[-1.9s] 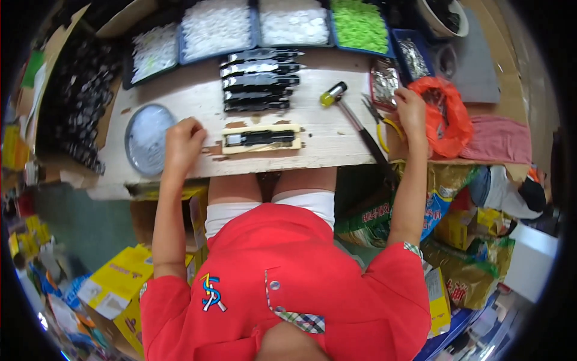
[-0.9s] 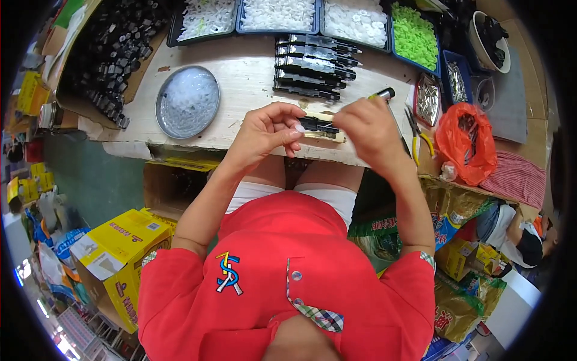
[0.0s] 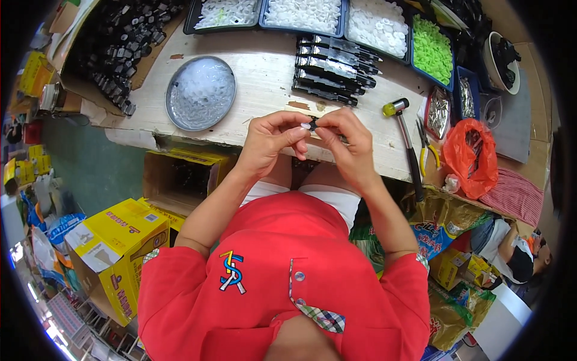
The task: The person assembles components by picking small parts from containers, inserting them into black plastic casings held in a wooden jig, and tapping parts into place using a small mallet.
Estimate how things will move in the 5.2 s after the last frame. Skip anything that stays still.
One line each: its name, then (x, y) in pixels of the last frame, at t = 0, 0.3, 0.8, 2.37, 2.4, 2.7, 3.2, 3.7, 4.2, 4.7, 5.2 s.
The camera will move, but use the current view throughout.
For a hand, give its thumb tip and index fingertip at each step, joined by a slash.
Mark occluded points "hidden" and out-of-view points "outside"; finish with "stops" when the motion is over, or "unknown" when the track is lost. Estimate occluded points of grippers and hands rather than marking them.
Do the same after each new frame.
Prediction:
left hand: (303, 131)/(309, 118) (306, 123)/(311, 113) (302, 124)/(305, 111) (302, 118)/(302, 116) (303, 117)/(302, 115) (305, 117)/(303, 114) (305, 120)/(304, 115) (305, 119)/(306, 114) (306, 121)/(305, 116) (300, 122)/(305, 115) (302, 127)/(306, 118)
right hand: (320, 131)/(321, 125) (319, 125)/(322, 121) (319, 123)/(318, 121) (388, 141)/(389, 137) (388, 141)/(389, 137) (382, 141)/(385, 137) (331, 122)/(330, 119) (316, 124)/(319, 122) stops

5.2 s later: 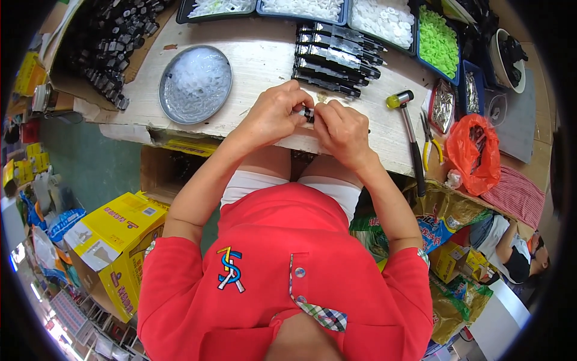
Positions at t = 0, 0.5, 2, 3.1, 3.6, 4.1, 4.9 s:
small white plastic disc: hidden hidden hidden (334, 120) (323, 128) (322, 124) (311, 115)
thin metal pin: hidden hidden hidden (361, 110) (330, 126) hidden hidden
left hand: (302, 119)/(307, 109) (304, 120)/(309, 107) (389, 28)/(390, 22) (331, 111)/(336, 111) (318, 126)/(324, 121) (314, 120)/(318, 121) (310, 126)/(313, 108)
right hand: (319, 115)/(319, 112) (318, 117)/(319, 113) (430, 110)/(430, 106) (373, 116)/(371, 108) (342, 130)/(337, 119) (334, 131)/(331, 121) (326, 121)/(327, 117)

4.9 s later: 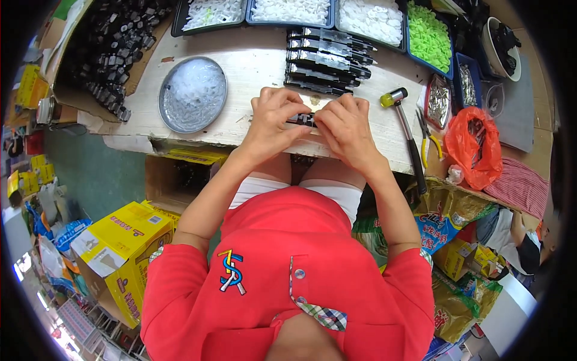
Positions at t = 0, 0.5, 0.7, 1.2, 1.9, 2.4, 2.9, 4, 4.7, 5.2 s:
small green plastic gear: hidden hidden hidden hidden hidden hidden (355, 103) (325, 120) (315, 117) hidden
thin metal pin: hidden hidden hidden hidden hidden (438, 86) (364, 101) (330, 122) hidden hidden
left hand: (304, 129)/(306, 112) (306, 128)/(309, 115) (305, 125)/(307, 116) (385, 74)/(383, 64) (409, 30)/(409, 32) (422, 57)/(418, 57) (347, 102)/(353, 95) (317, 119)/(325, 116) (308, 125)/(307, 120) (307, 125)/(308, 122)
right hand: (320, 124)/(320, 119) (321, 129)/(317, 122) (321, 131)/(315, 123) (431, 94)/(431, 88) (439, 101)/(437, 92) (437, 91)/(438, 83) (375, 108)/(372, 101) (338, 125)/(337, 114) (329, 126)/(327, 123) (326, 124)/(326, 120)

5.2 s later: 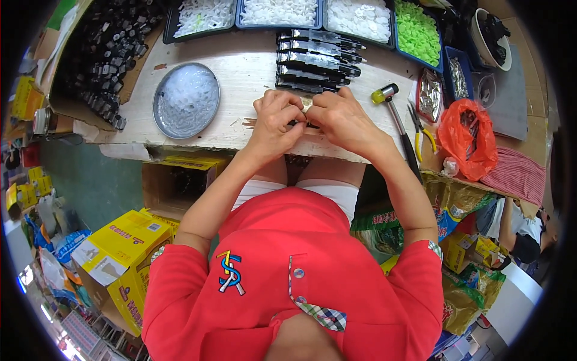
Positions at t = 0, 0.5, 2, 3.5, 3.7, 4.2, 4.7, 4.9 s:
gray pointed metal piece: hidden hidden (479, 127) (334, 105) (326, 114) (313, 119) (337, 123) (331, 123)
left hand: (300, 125)/(301, 122) (308, 125)/(310, 120) (198, 81)/(195, 72) (279, 98)/(284, 94) (284, 100)/(288, 97) (292, 107)/(296, 105) (305, 124)/(307, 107) (304, 126)/(308, 112)
right hand: (319, 123)/(318, 119) (475, 134)/(476, 132) (474, 121)/(478, 118) (329, 116)/(332, 95) (325, 123)/(330, 110) (326, 129)/(324, 120) (352, 130)/(353, 122) (346, 131)/(347, 124)

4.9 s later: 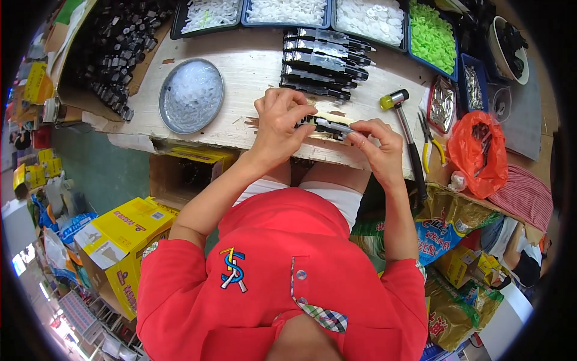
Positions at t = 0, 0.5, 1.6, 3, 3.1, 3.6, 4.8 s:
small mallet with yellow and black head: (411, 143) (411, 143) (411, 143) (411, 143) (411, 143) (411, 143) (374, 166)
black plastic casing cover: hidden hidden hidden (300, 119) (300, 119) (309, 120) (319, 121)
left hand: (310, 129)/(314, 115) (309, 129)/(309, 126) (307, 134)/(307, 132) (287, 130)/(291, 102) (287, 129)/(292, 103) (286, 127)/(297, 113) (292, 126)/(315, 122)
right hand: (352, 137)/(354, 130) (345, 135)/(347, 128) outside (324, 133)/(317, 113) (324, 132)/(317, 112) (336, 130)/(334, 111) (359, 147)/(363, 133)

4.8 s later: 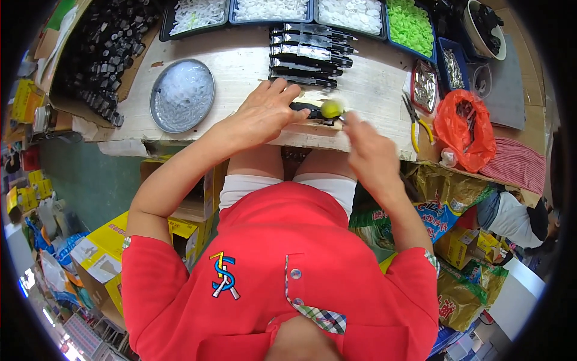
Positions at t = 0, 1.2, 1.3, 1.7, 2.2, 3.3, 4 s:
small mallet with yellow and black head: (365, 144) (328, 113) (328, 118) (398, 134) stops
black plastic casing: (307, 112) (307, 112) (307, 112) (315, 103) (330, 40) (323, 36) (323, 36)
black plastic casing cover: (307, 110) (299, 107) (295, 107) (317, 101) (331, 40) (322, 33) (322, 33)
black plastic casing: hidden hidden hidden hidden outside (326, 91) (294, 109)
small black and silver cap: hidden hidden hidden hidden hidden (146, 45) (135, 91)
left hand: (282, 117)/(303, 112) (302, 142)/(308, 128) (302, 142)/(307, 128) (295, 108)/(306, 96) (308, 40)/(324, 32) (150, 50)/(145, 49) (138, 90)/(132, 85)
right hand: (349, 129)/(351, 116) (307, 100)/(308, 96) (302, 100)/(304, 96) (384, 112)/(384, 102) outside (333, 98)/(324, 79) (283, 122)/(286, 94)

